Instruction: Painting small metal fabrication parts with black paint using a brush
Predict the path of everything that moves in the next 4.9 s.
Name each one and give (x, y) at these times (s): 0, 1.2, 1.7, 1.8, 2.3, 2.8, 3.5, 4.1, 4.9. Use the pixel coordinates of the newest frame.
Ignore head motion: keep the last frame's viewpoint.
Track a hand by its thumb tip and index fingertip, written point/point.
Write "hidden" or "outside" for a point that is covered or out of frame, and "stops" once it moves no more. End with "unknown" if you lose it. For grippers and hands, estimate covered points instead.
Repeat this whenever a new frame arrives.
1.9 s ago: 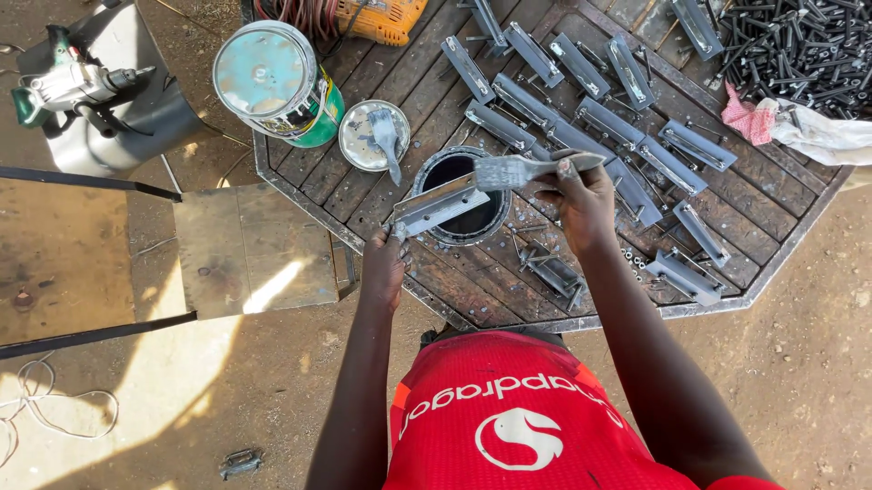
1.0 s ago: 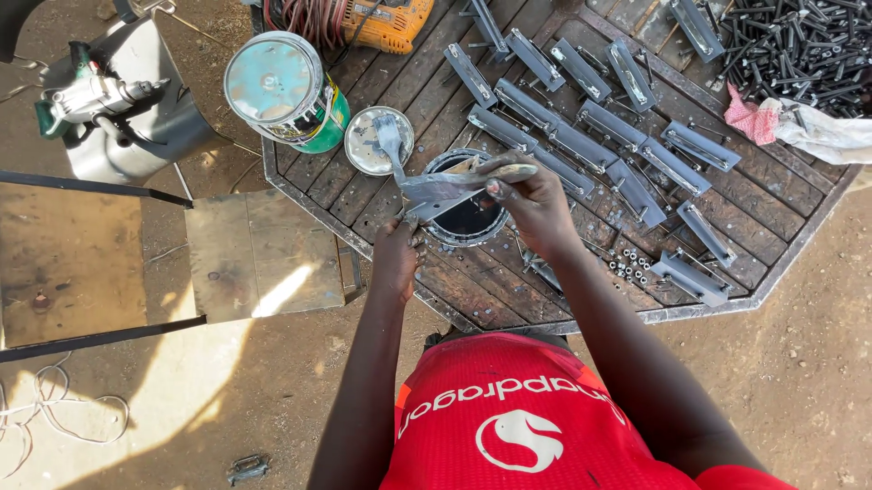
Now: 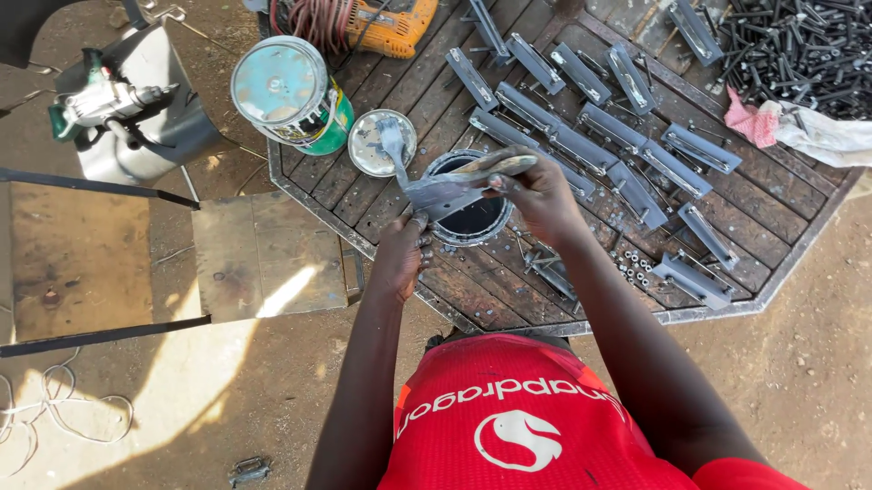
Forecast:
grey metal angle bracket: (450, 195) (454, 193) (461, 198) (466, 201) (485, 207) (505, 207) (510, 209) (528, 220) (479, 254)
paint-covered flat brush: (470, 181) (537, 144) (546, 143) (560, 135) (586, 123) (548, 180) (606, 102) (565, 159) (582, 160)
left hand: (428, 210)/(432, 217) (421, 224)/(418, 236) (435, 235)/(439, 246) (441, 236)/(445, 247) (465, 246)/(473, 256) (491, 243)/(498, 249) (485, 247)/(492, 253) (490, 252)/(498, 249) (466, 292)/(471, 283)
right hand: (491, 174)/(485, 165) (564, 141)/(562, 132) (570, 133)/(571, 129) (583, 123)/(585, 122) (602, 99)/(607, 104) (557, 167)/(548, 164) (626, 88)/(617, 92) (578, 134)/(579, 146) (599, 148)/(594, 154)

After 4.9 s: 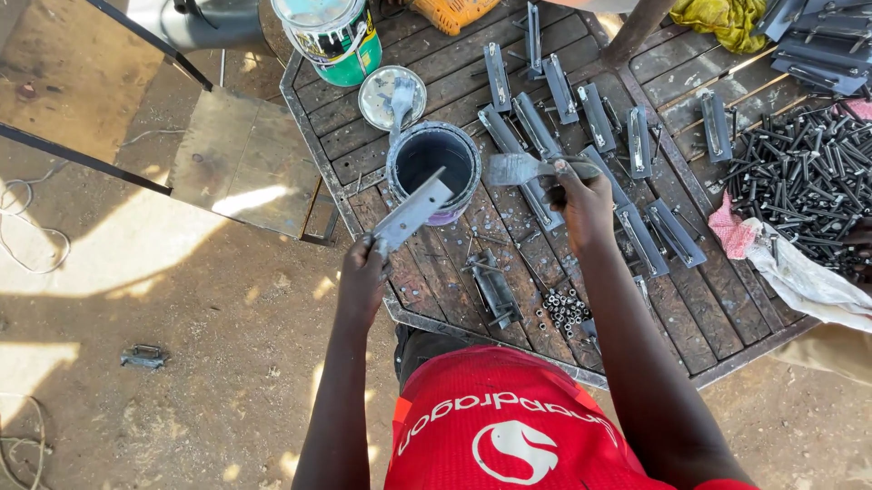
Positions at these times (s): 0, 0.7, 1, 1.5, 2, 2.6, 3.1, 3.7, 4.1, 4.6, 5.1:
grey metal angle bracket: (411, 214) (319, 225) (371, 195) (434, 177) (438, 176) (434, 170) (434, 172) (431, 156) (438, 165) (421, 159) (395, 180)
paint-covered flat brush: (540, 169) (421, 159) (473, 137) (463, 149) (470, 150) (498, 144) (499, 135) (538, 112) (475, 144) (550, 115) (454, 144)
left hand: (382, 242)/(393, 238) (292, 255)/(305, 257) (330, 227)/(340, 228) (395, 194)/(404, 198) (402, 199)/(410, 200) (395, 191)/(404, 188) (400, 192)/(409, 195) (390, 183)/(395, 189) (399, 190)/(405, 191) (375, 193)/(381, 197) (364, 219)/(366, 223)
right hand: (558, 163)/(552, 168) (425, 164)/(436, 156) (497, 120)/(494, 132) (483, 132)/(481, 142) (486, 130)/(489, 132) (524, 127)/(523, 133) (534, 132)/(525, 132) (563, 107)/(557, 108) (499, 125)/(498, 130) (577, 106)/(573, 111) (471, 183)/(459, 168)

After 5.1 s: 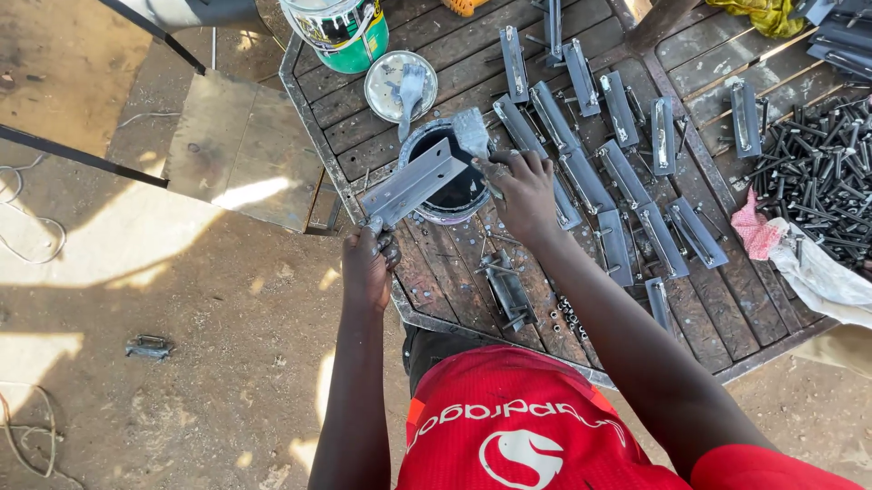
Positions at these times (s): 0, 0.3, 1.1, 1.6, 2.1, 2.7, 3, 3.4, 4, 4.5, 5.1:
grey metal angle bracket: (413, 184) (409, 186) (445, 196) (437, 221) (465, 255) (406, 234) (409, 224) (420, 214) (423, 206) (420, 197) (419, 165)
paint-covered flat brush: (478, 147) (470, 150) (470, 154) (470, 154) (470, 154) (470, 154) (477, 151) (508, 158) (535, 151) (549, 138) (551, 121)
left hand: (380, 225)/(382, 229) (377, 230)/(378, 234) (412, 226)/(421, 231) (434, 235)/(453, 250) (442, 244)/(442, 240) (362, 241)/(369, 247) (359, 238)/(368, 236) (379, 227)/(387, 226) (374, 228)/(377, 228) (379, 217)/(379, 222) (370, 205)/(365, 216)
right hand: (492, 185)/(481, 170) (481, 212)/(475, 168) (441, 236)/(447, 230) (447, 220)/(452, 219) (451, 237)/(459, 231) (491, 225)/(502, 181) (496, 187)/(497, 162) (561, 127)/(549, 124) (594, 124)/(589, 130) (600, 126)/(593, 128) (606, 132)/(604, 120)

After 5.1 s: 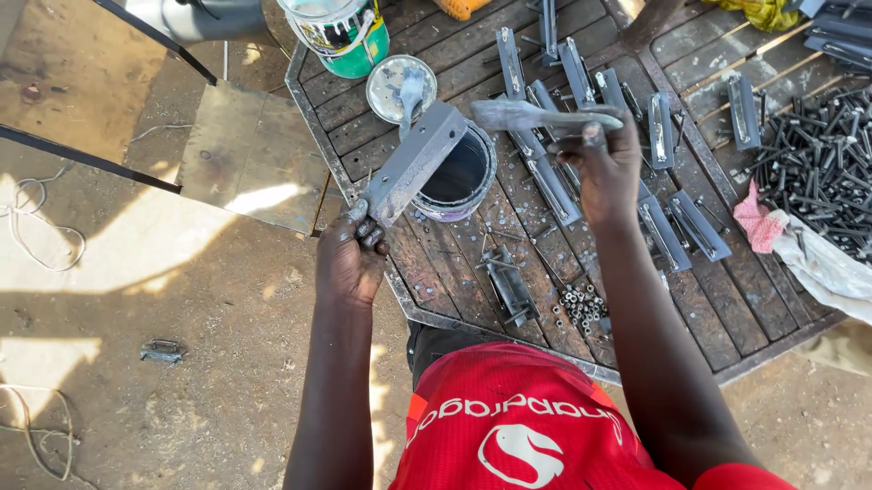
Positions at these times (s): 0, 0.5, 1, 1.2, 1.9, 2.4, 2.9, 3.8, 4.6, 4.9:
grey metal angle bracket: (414, 162) (413, 151) (429, 152) (414, 160) (392, 195) (418, 207) (443, 227) (480, 239) (478, 234) (474, 234)
paint-covered flat brush: (540, 117) (536, 109) (537, 118) (561, 84) (471, 151) stops
thin metal strip with two prongs: (503, 235) (503, 235) (503, 235) (503, 235) (503, 235) (495, 236) (545, 217) (501, 231) (490, 239) (487, 238)
left hand: (368, 202)/(363, 212) (375, 196)/(371, 205) (385, 193)/(379, 206) (373, 199)/(369, 211) (360, 221)/(362, 218) (381, 237)/(387, 235) (400, 245)/(410, 248) (438, 247)/(449, 248) (432, 243)/(443, 246) (432, 242)/(442, 245)
right hand: (594, 126)/(592, 115) (597, 115)/(589, 109) (590, 116)/(584, 112) (577, 109)/(578, 106) (506, 204)/(496, 180) (481, 258)/(491, 259) (561, 241)/(546, 228) (542, 205)/(538, 220) (526, 216)/(527, 226) (520, 228)/(522, 233)

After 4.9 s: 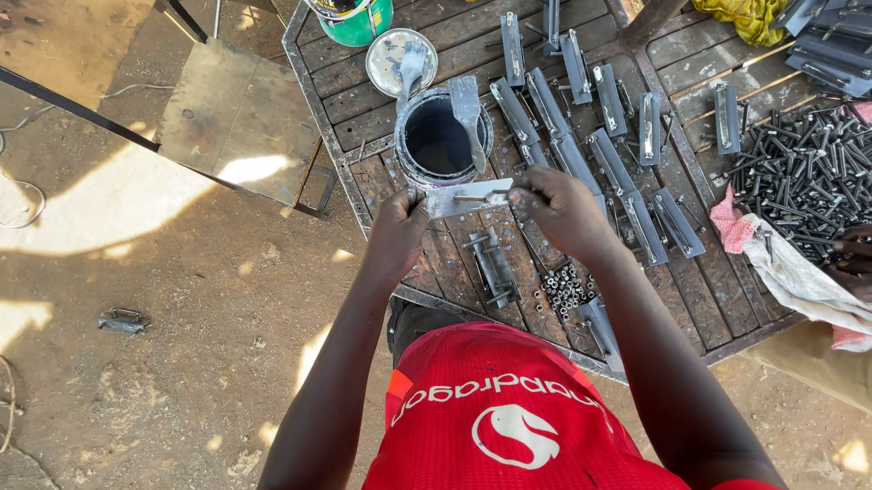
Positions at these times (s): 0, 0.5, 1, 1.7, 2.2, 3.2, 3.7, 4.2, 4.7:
grey metal angle bracket: (469, 199) (478, 218) (464, 247) (438, 190) (417, 216) (436, 208) (427, 214) (400, 199) (383, 173)
paint-covered flat brush: (470, 121) (470, 121) (470, 121) (470, 121) (470, 121) (470, 121) (470, 121) (470, 120) (461, 106)
thin metal strip with two prongs: (484, 199) (485, 216) (469, 254) (429, 187) (432, 189) (439, 194) (426, 205) (393, 189) (376, 160)
left hand: (426, 204)/(436, 209) (442, 225)/(448, 231) (451, 228)/(447, 233) (415, 248)/(425, 252) (429, 217)/(439, 240) (414, 236)/(409, 230) (399, 232)/(395, 229) (369, 219)/(365, 215) (349, 193)/(349, 189)
right hand: (515, 194)/(517, 200) (496, 209)/(507, 185) (469, 219)/(452, 214) (449, 207)/(453, 205) (428, 233)/(430, 228) (451, 202)/(463, 213) (490, 158)/(492, 150) (484, 152)/(471, 148) (458, 110)/(456, 102)

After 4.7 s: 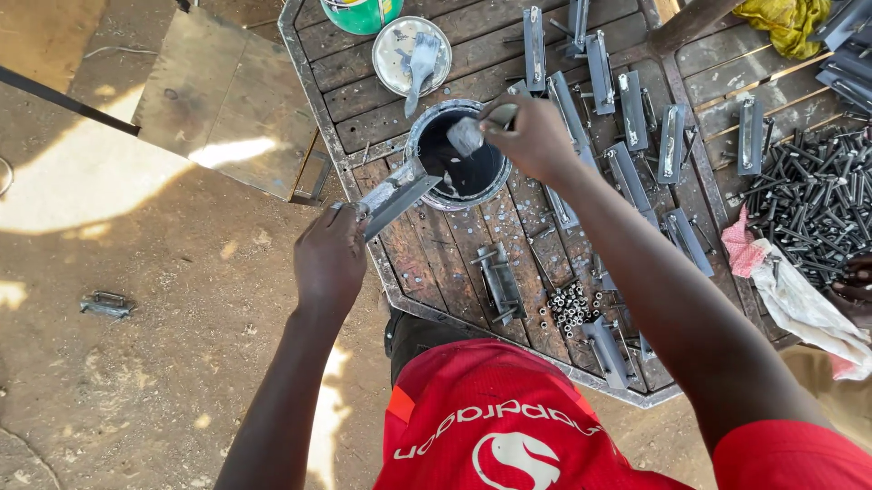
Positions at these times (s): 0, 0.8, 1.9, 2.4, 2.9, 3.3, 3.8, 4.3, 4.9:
grey metal angle bracket: (396, 199) (383, 192) (445, 181) (449, 172) (455, 174) (458, 178) (477, 183) (473, 173) (451, 169)
paint-covered flat brush: (484, 127) (490, 129) (529, 137) (554, 129) (573, 126) (586, 116) (552, 134) (586, 151) (505, 224)
thin metal strip with two prongs: (390, 188) (377, 180) (439, 169) (445, 160) (452, 165) (457, 167) (473, 171) (467, 174) (451, 170)
left hand: (359, 221)/(359, 215) (349, 211)/(346, 202) (397, 186)/(394, 181) (404, 180)/(403, 171) (409, 186)/(402, 180) (417, 188)/(412, 183) (451, 185)/(444, 176) (451, 184)/(458, 171) (434, 183)/(444, 174)
right hand: (480, 132)/(479, 122) (497, 127)/(497, 135) (549, 132)/(543, 142) (575, 125)/(568, 135) (593, 124)/(588, 133) (599, 124)/(593, 108) (528, 175)/(541, 152) (574, 174)/(576, 167) (466, 206)/(478, 219)

